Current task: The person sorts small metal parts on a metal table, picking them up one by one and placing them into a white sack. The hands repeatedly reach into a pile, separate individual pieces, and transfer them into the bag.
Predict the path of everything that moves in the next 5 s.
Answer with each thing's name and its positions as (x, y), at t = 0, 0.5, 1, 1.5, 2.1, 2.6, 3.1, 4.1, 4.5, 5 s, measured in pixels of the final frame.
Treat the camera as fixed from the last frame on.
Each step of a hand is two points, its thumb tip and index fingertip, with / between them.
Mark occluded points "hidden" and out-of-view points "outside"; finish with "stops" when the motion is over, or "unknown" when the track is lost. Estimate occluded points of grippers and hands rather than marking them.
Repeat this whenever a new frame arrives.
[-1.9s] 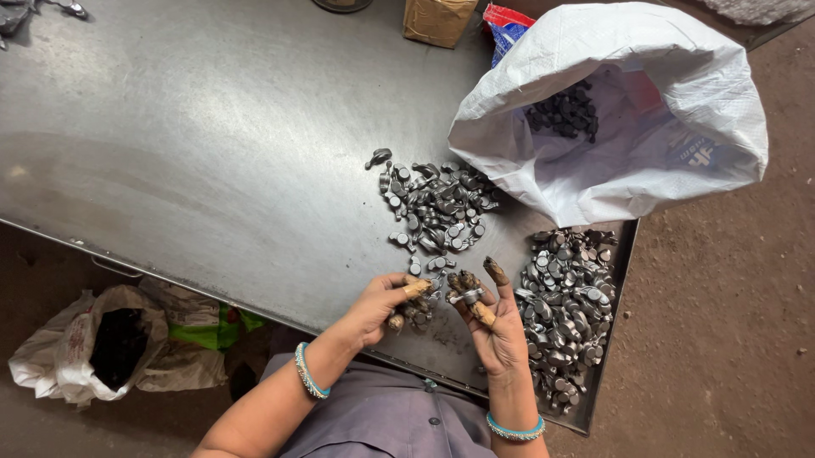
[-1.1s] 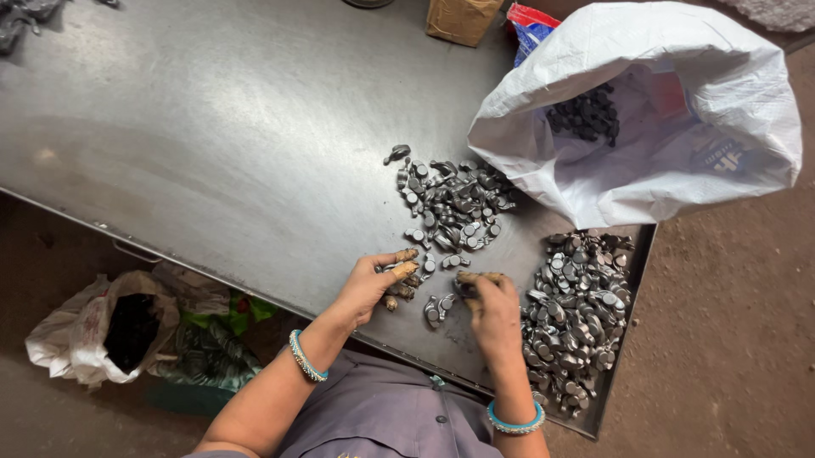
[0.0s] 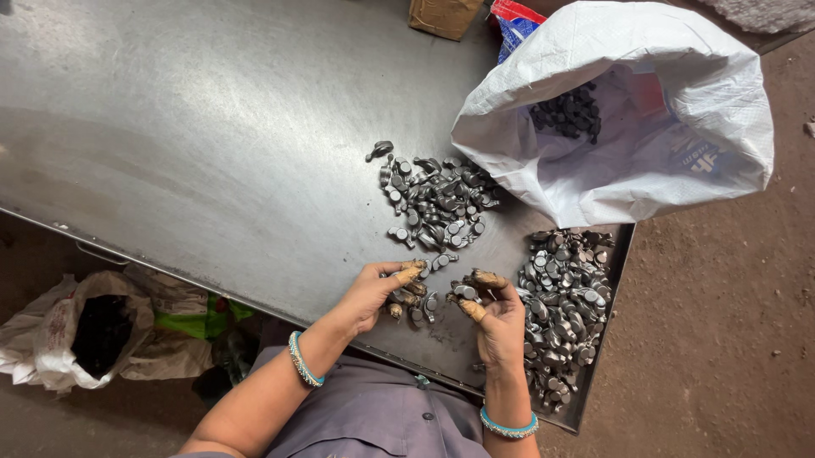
handful of small metal parts: (404, 296) (422, 309) (409, 302) (390, 292) (395, 296) (376, 281) (378, 283) (409, 271) (569, 115) hidden
small metal rocker part: hidden hidden (441, 263) (462, 278) (471, 288) hidden hidden hidden hidden hidden
small metal rocker part: hidden hidden hidden (422, 267) (422, 267) (423, 269) (454, 273) hidden hidden hidden
left hand: (411, 271)/(418, 269) (434, 283)/(443, 282) (412, 272)/(428, 283) (395, 262)/(409, 270) (401, 267)/(415, 277) (374, 248)/(396, 256) (378, 254)/(399, 260) (407, 239)/(427, 244) (566, 66)/(579, 78) (442, 271)/(443, 260)
right hand: (465, 304)/(482, 277) (475, 300)/(482, 292) (441, 276)/(447, 253) (451, 286)/(471, 272) (482, 291)/(476, 269) (437, 284)/(436, 257) (460, 281)/(463, 262) (445, 308)/(457, 274) (443, 309)/(441, 285) (456, 284)/(469, 266)

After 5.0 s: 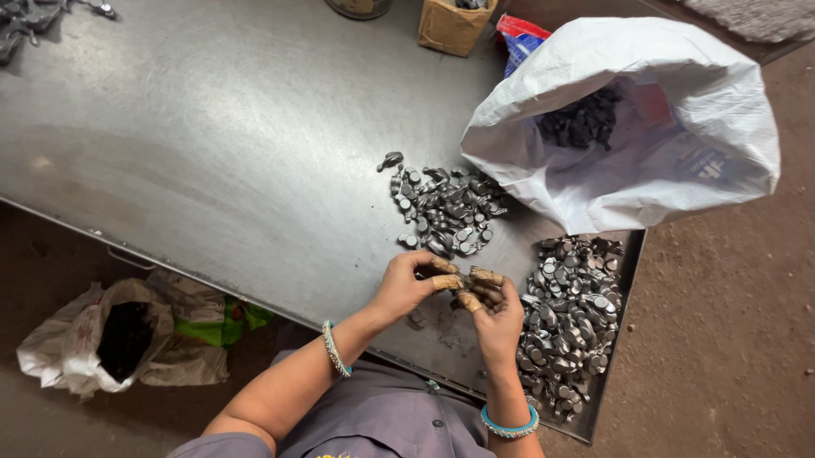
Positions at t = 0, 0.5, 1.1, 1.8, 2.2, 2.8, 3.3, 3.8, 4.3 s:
cluster of small metal parts: (409, 193) (409, 193) (409, 193) (405, 209) (406, 233) (413, 254) (429, 258) (424, 252) (424, 252)
small metal rocker part: (463, 281) (457, 288) (552, 292) hidden hidden hidden hidden hidden hidden
small metal rocker part: hidden hidden hidden hidden hidden (471, 273) (482, 276) (459, 295) (438, 289)
left hand: (453, 279)/(454, 268) (440, 279)/(440, 279) (413, 228)/(401, 178) (395, 249)/(403, 177) (396, 266)/(393, 203) (411, 285)/(396, 232) (440, 305)/(425, 258) (448, 299)/(447, 286) (439, 288)/(430, 290)
right hand: (467, 293)/(479, 275) (475, 288)/(473, 278) (539, 289)/(554, 279) (494, 269)/(498, 247) (467, 287)/(469, 269) (462, 275)/(472, 268) (484, 284)/(494, 271) (479, 297)/(480, 284) (464, 289)/(456, 257)

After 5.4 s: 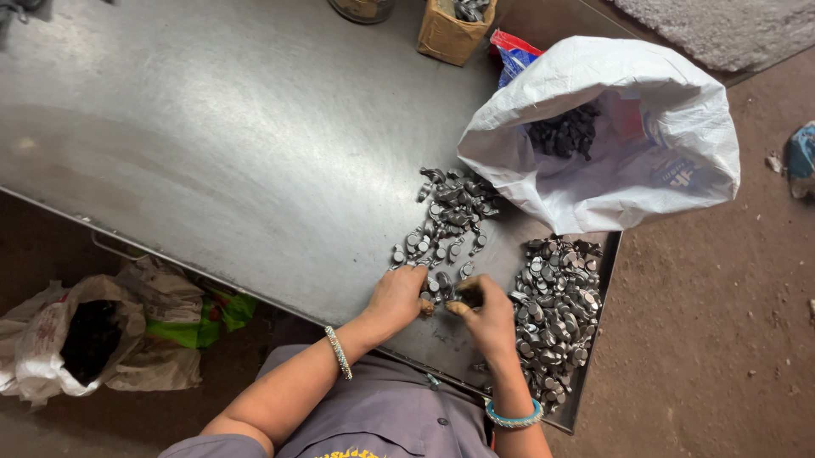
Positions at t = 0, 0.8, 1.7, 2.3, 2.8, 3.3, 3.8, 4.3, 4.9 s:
small metal rocker part: (450, 294) (475, 301) hidden hidden hidden hidden hidden hidden hidden
small metal rocker part: hidden (465, 269) (474, 266) (472, 286) (486, 284) (584, 274) hidden hidden hidden
left hand: (424, 299)/(419, 284) (423, 308)/(418, 283) (437, 298)/(428, 278) (434, 277)/(434, 283) (428, 280)/(429, 285) (430, 301)/(426, 282) (423, 310)/(421, 271) (443, 304)/(429, 280) (429, 281)/(423, 289)
right hand: (452, 304)/(465, 287) (483, 304)/(483, 276) (453, 273)/(479, 257) (489, 288)/(482, 266) (494, 285)/(490, 265) (567, 274)/(589, 262) (442, 296)/(446, 274) (463, 305)/(471, 280) (455, 293)/(452, 281)

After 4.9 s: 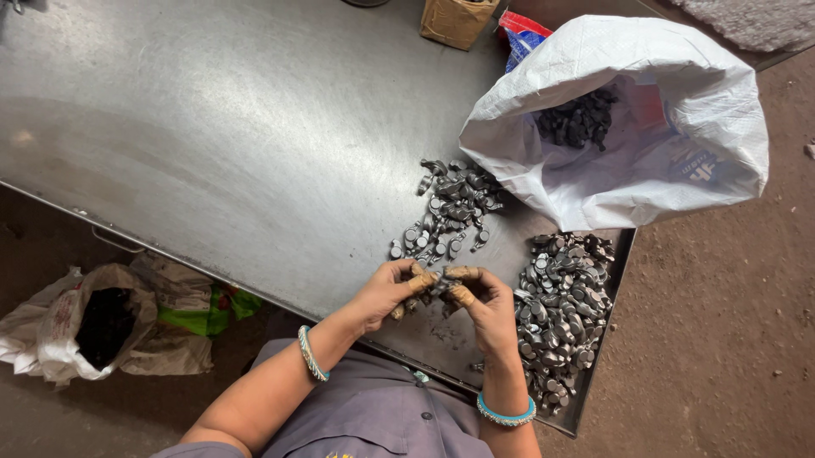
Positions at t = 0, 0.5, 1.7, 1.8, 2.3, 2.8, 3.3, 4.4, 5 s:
second handful of small metal parts: hidden hidden (409, 286) (408, 286) (409, 294) (391, 267) (412, 299) (377, 265) (398, 277)
small metal rocker part: (441, 284) (603, 280) hidden hidden hidden hidden hidden hidden hidden
small metal rocker part: hidden hidden hidden hidden hidden hidden hidden (447, 278) (468, 286)
left hand: (429, 276)/(424, 283) (429, 302)/(433, 275) (431, 288)/(428, 272) (430, 288)/(427, 274) (413, 258)/(423, 267) (388, 238)/(400, 244) (439, 288)/(429, 287) (399, 266)/(388, 245) (421, 274)/(417, 267)
right hand: (455, 288)/(453, 276) (594, 275)/(607, 267) (458, 281)/(455, 268) (457, 282)/(453, 269) (445, 285)/(441, 283) (432, 284)/(435, 274) (465, 281)/(463, 265) (430, 279)/(444, 268) (478, 287)/(476, 268)

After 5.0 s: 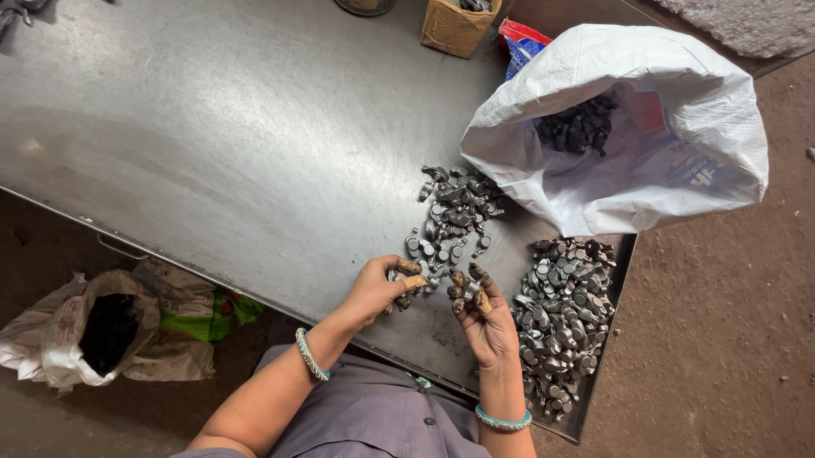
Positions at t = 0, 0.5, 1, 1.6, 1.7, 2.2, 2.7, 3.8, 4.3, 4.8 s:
second handful of small metal parts: (400, 282) (402, 287) (387, 270) (399, 270) (403, 273) (400, 283) (392, 277) (415, 299) (416, 308) (405, 299)
small metal rocker part: (470, 291) (471, 284) (586, 277) hidden hidden hidden hidden hidden hidden hidden
small metal rocker part: hidden hidden hidden (453, 282) (460, 288) (580, 298) hidden hidden hidden hidden
small metal rocker part: hidden hidden hidden hidden hidden hidden hidden (449, 290) (449, 290) (565, 292)
left hand: (422, 280)/(418, 273) (418, 278)/(416, 278) (413, 269)/(400, 234) (420, 270)/(410, 245) (422, 275)/(413, 247) (422, 288)/(419, 260) (411, 275)/(410, 254) (443, 298)/(434, 297) (432, 289)/(437, 294) (419, 280)/(421, 289)
right hand: (480, 292)/(478, 273) (484, 283)/(485, 268) (578, 274)/(588, 263) (446, 292)/(463, 273) (452, 295)/(471, 279) (574, 300)/(589, 291) (453, 276)/(459, 256) (466, 294)/(472, 281) (465, 293)/(463, 280) (549, 283)/(563, 282)

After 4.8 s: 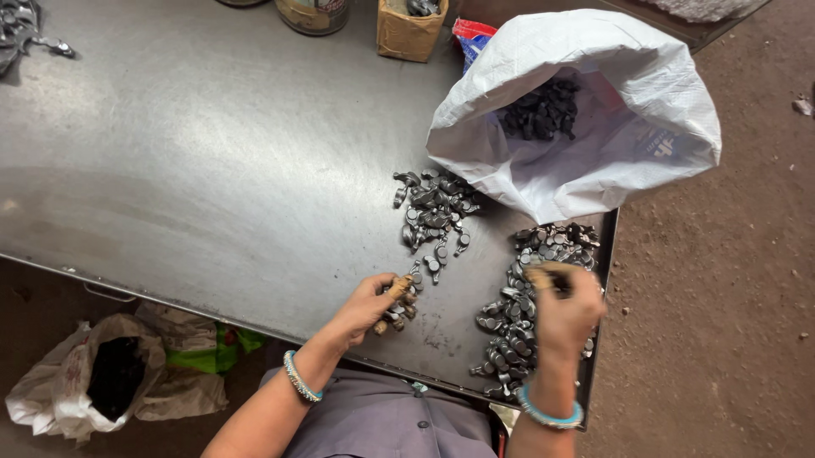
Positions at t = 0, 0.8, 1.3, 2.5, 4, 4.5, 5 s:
second handful of small metal parts: (396, 305) (386, 292) (401, 297) (390, 293) (389, 299) hidden hidden
small metal rocker part: hidden (421, 269) (433, 287) (590, 300) hidden hidden hidden
left hand: (407, 285)/(411, 294) (405, 296)/(396, 280) (425, 302)/(417, 292) (405, 284)/(407, 284) (410, 284)/(408, 289) (393, 262)/(395, 262) (419, 275)/(416, 260)
right hand: (534, 271)/(547, 268) (431, 278)/(428, 262) (450, 289)/(446, 274) (573, 290)/(592, 290) (469, 286)/(452, 273) unknown

